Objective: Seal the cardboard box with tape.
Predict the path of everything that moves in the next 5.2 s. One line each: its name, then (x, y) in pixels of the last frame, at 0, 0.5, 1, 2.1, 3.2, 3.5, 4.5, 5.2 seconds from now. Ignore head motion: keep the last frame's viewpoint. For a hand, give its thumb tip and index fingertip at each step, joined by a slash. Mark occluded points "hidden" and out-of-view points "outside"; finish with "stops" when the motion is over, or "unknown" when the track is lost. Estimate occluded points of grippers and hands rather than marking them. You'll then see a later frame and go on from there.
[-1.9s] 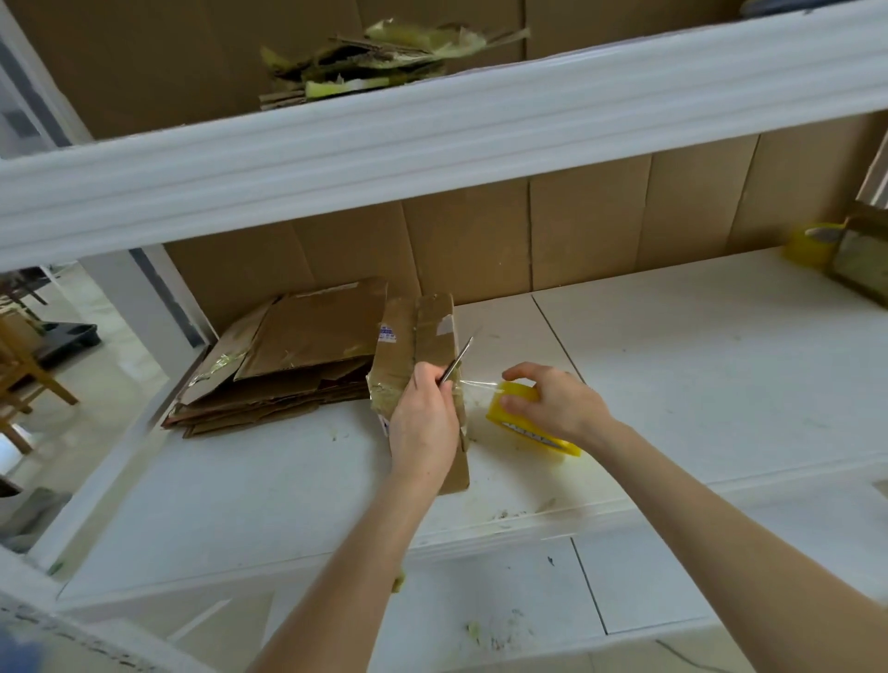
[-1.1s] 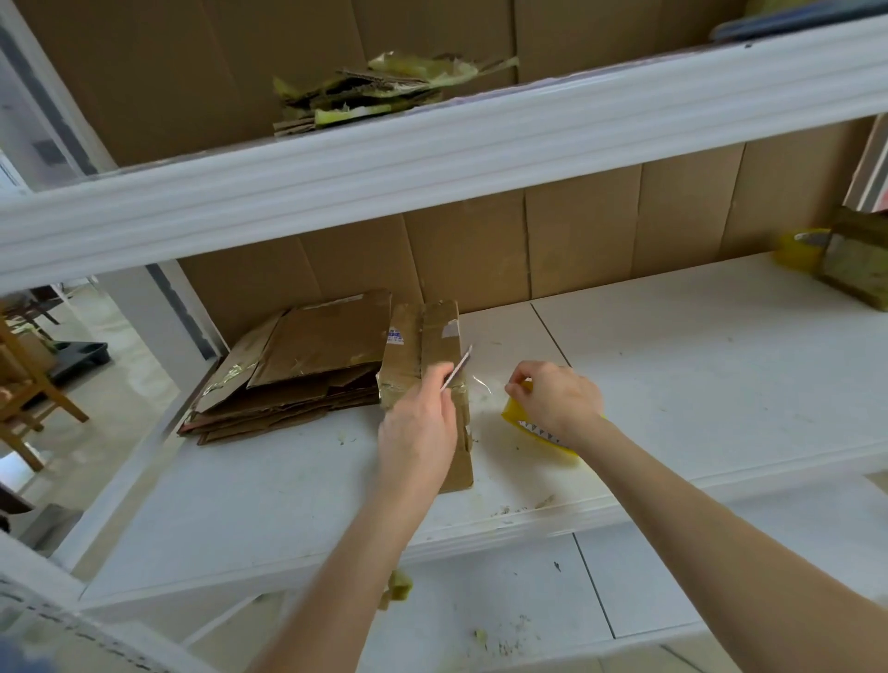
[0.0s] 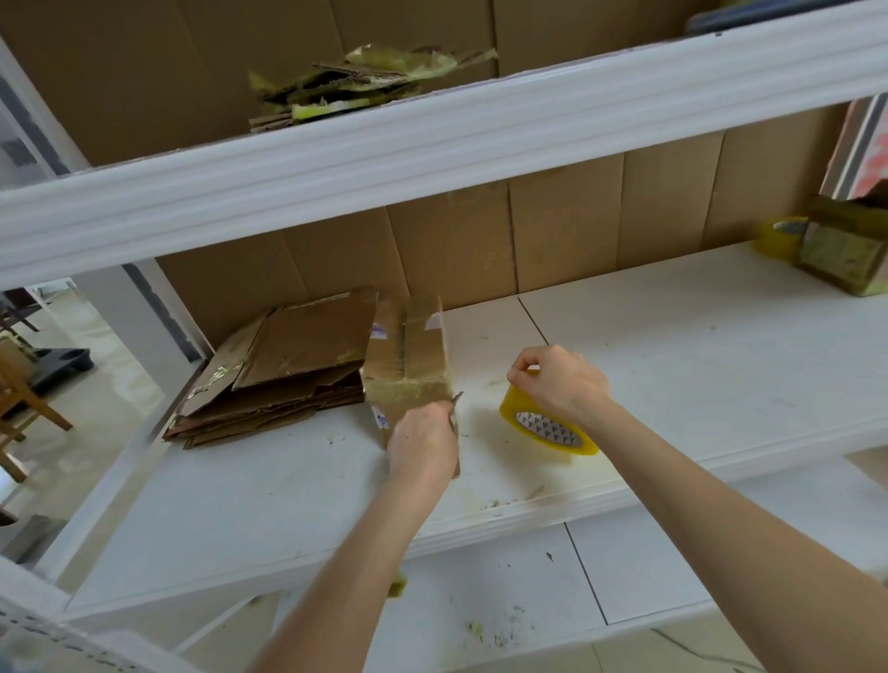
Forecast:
small cardboard box with white and blue labels: (408, 369) (408, 369) (408, 369) (408, 369) (404, 375) (406, 395) stops
yellow tape roll: (548, 422) (520, 403) (502, 409) (528, 393) (550, 419) stops
black utility knife: (455, 402) (385, 384) (275, 464) (254, 487) stops
left hand: (430, 419)/(451, 404) (372, 407)/(381, 387) (266, 485)/(268, 464) (485, 353)/(487, 360) (388, 393)/(358, 366) (394, 411)/(380, 391) (386, 381)/(375, 387) (357, 382)/(368, 375)
right hand: (518, 364)/(512, 378) (514, 348)/(511, 359) (500, 357)/(497, 367) (500, 383)/(513, 330) (411, 393)/(445, 364) (415, 409)/(452, 386) (426, 378)/(450, 383) (428, 374)/(456, 397)

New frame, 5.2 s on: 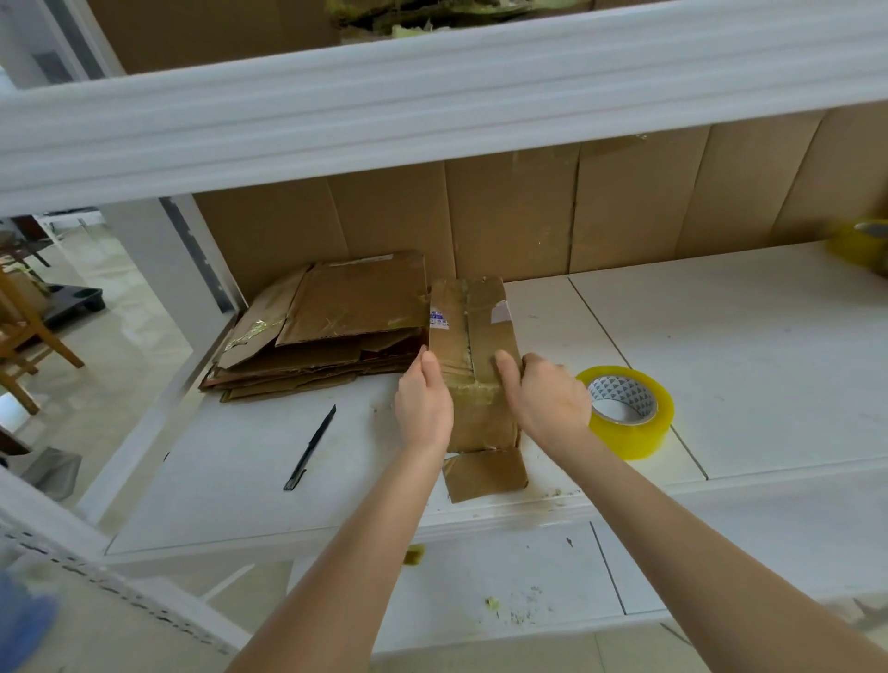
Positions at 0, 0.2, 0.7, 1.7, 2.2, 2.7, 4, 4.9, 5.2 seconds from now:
small cardboard box with white and blue labels: (473, 375) (475, 374) (475, 372) (456, 387) (445, 333) (520, 367) (514, 361) (515, 370) (515, 370)
yellow tape roll: (624, 411) (624, 411) (624, 411) (624, 411) (624, 411) (624, 411) (639, 357) (586, 349) (613, 412)
left hand: (422, 352)/(428, 345) (439, 365)/(422, 346) (431, 379)/(431, 363) (395, 410)/(391, 395) (513, 410)/(448, 349) (496, 350)/(475, 310) (498, 373)/(528, 339) (488, 296)/(491, 317) (446, 312)/(450, 332)
right hand: (499, 351)/(523, 378) (500, 382)/(520, 356) (518, 385)/(514, 378) (493, 345)/(495, 318) (532, 346)/(531, 325) (543, 328)/(541, 337) (630, 355)/(636, 364) (647, 340)/(610, 353) (647, 391)/(590, 395)

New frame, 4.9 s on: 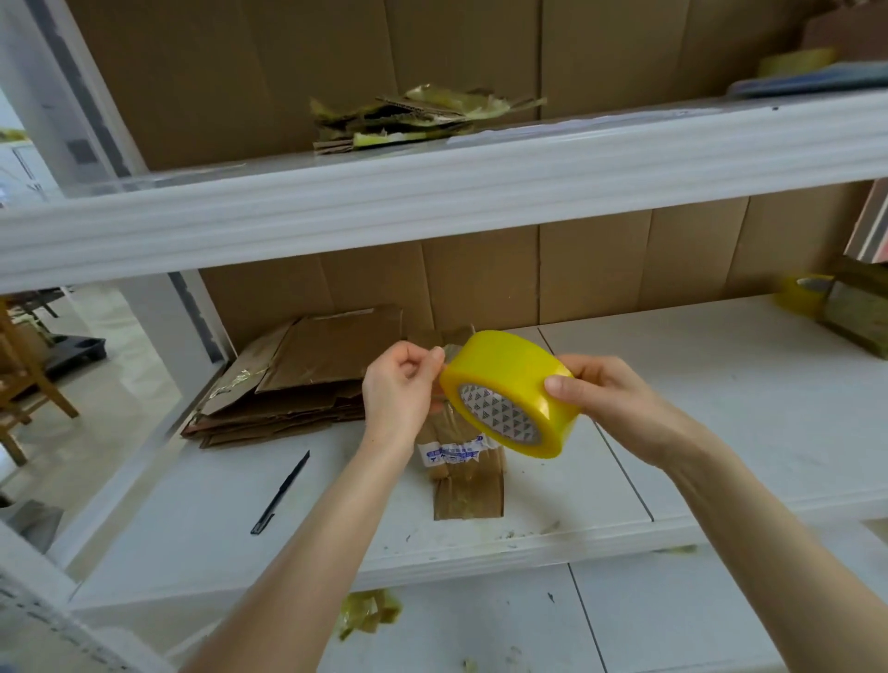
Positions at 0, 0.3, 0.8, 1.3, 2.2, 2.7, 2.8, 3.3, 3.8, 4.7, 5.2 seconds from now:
small cardboard box with white and blue labels: (455, 433) (455, 433) (455, 433) (455, 433) (455, 433) (446, 392) (448, 396) (455, 398) (453, 402) (447, 395) (447, 395)
yellow tape roll: (509, 394) (530, 450) (556, 438) (542, 412) (532, 412) (527, 424) (527, 429) (568, 426) (561, 442) (554, 448) (573, 442)
black utility knife: (280, 494) (280, 494) (280, 494) (280, 494) (280, 494) (280, 494) (280, 494) (280, 494) (280, 494) (421, 415) (500, 415)
left hand: (433, 348)/(435, 367) (398, 363)/(401, 380) (361, 392)/(368, 405) (364, 408)/(370, 420) (405, 405)/(398, 403) (464, 436)/(478, 392) (462, 433)/(478, 391) (459, 433)/(478, 392) (437, 414)/(443, 378) (400, 446)/(406, 414) (478, 440)/(493, 405)
right hand: (545, 385)/(524, 397) (545, 429)/(520, 436) (525, 418)/(539, 430) (515, 393)/(537, 394) (506, 398)/(520, 397) (507, 429)/(515, 406) (516, 441)/(520, 428) (549, 409)/(558, 393) (537, 401)/(531, 407) (533, 395)/(528, 400) (542, 398)/(533, 407)

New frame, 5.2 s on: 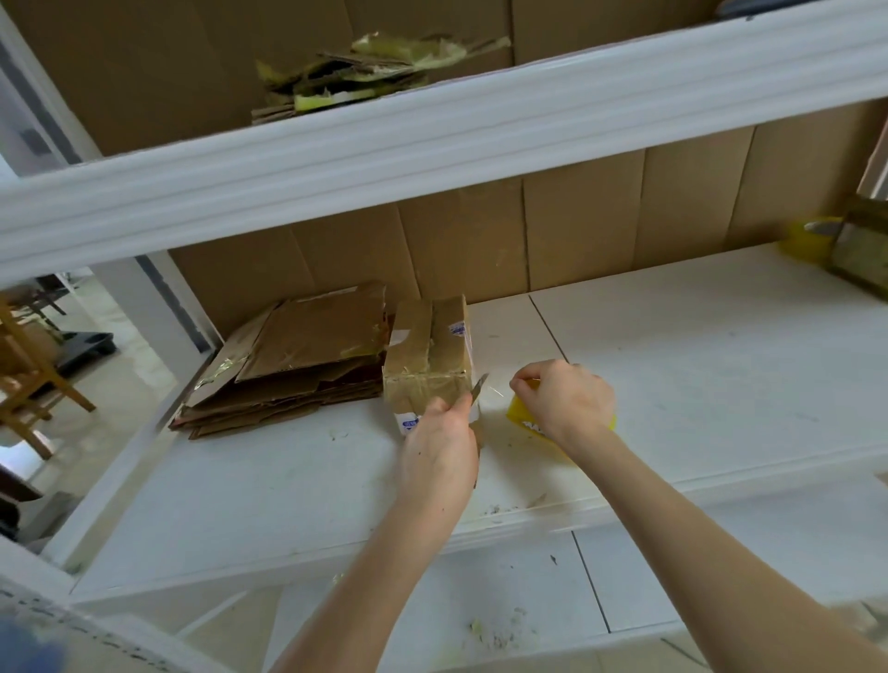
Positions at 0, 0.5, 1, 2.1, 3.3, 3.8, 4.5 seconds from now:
small cardboard box with white and blue labels: (430, 369) (430, 369) (430, 369) (430, 369) (430, 369) (424, 371) (432, 395)
yellow tape roll: (555, 415) (556, 408) (548, 410) (538, 412) (570, 418) (567, 429) (567, 429)
black utility knife: (475, 393) (479, 395) (454, 375) (290, 477) stops
left hand: (454, 420)/(469, 383) (452, 425)/(465, 405) (436, 393)/(447, 371) (502, 364)/(486, 354) (353, 381)/(362, 363) (411, 384)/(381, 339) (378, 413)/(383, 390)
right hand: (523, 371)/(514, 381) (518, 365)/(511, 377) (534, 352)/(531, 356) (520, 364)/(516, 365) (538, 451)/(536, 440) (421, 390)/(454, 345) (465, 401)/(462, 373)

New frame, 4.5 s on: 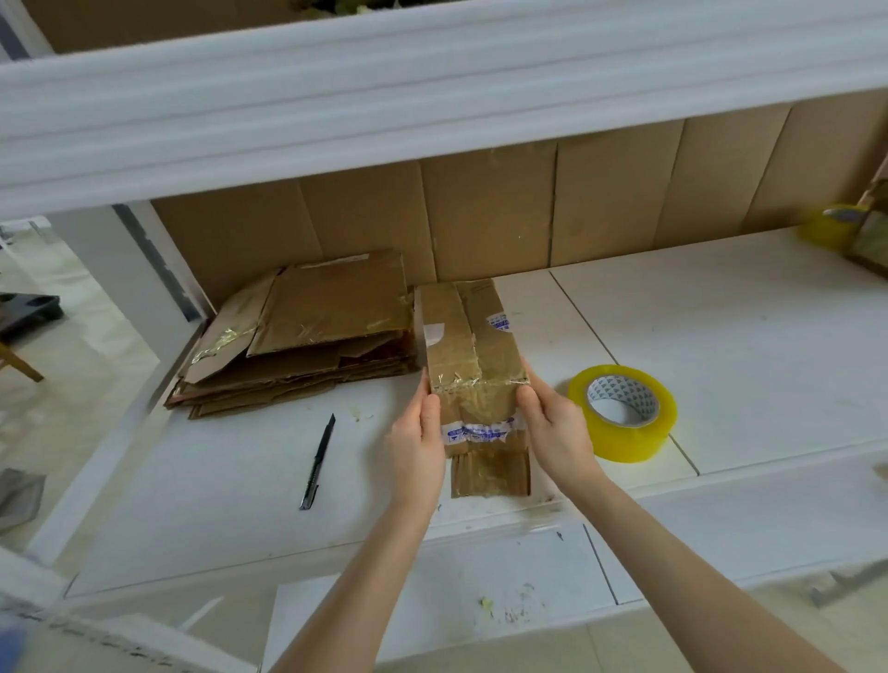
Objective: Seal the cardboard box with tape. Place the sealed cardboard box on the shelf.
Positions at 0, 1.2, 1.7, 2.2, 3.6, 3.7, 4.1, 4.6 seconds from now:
small cardboard box with white and blue labels: (475, 375) (464, 373) (466, 373) (464, 374) (628, 240) (694, 216) (807, 226) (822, 244)
left hand: (428, 394)/(428, 369) (459, 361)/(425, 363) (443, 356)/(422, 356) (422, 394)/(415, 367) (689, 270)/(659, 217) (784, 265)/(756, 215) outside outside/(866, 203)
right hand: (522, 383)/(516, 352) (462, 354)/(504, 359) (465, 355)/(508, 371) (500, 385)/(500, 367) (711, 295)/(705, 267) (781, 294)/(791, 255) outside outside

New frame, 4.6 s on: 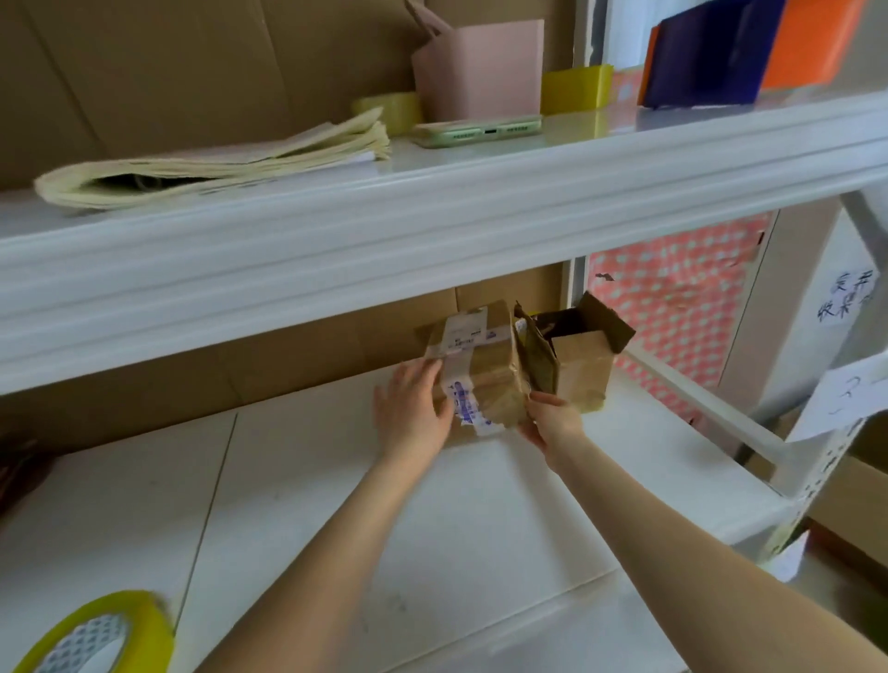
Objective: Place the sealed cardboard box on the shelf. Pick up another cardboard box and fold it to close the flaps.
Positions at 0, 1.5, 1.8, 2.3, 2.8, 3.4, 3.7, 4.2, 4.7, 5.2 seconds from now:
left hand: (450, 392)/(435, 353) (124, 616)/(111, 557) outside outside outside outside outside outside outside outside
right hand: (526, 407)/(528, 397) (182, 581)/(197, 521) outside outside outside outside outside outside outside outside

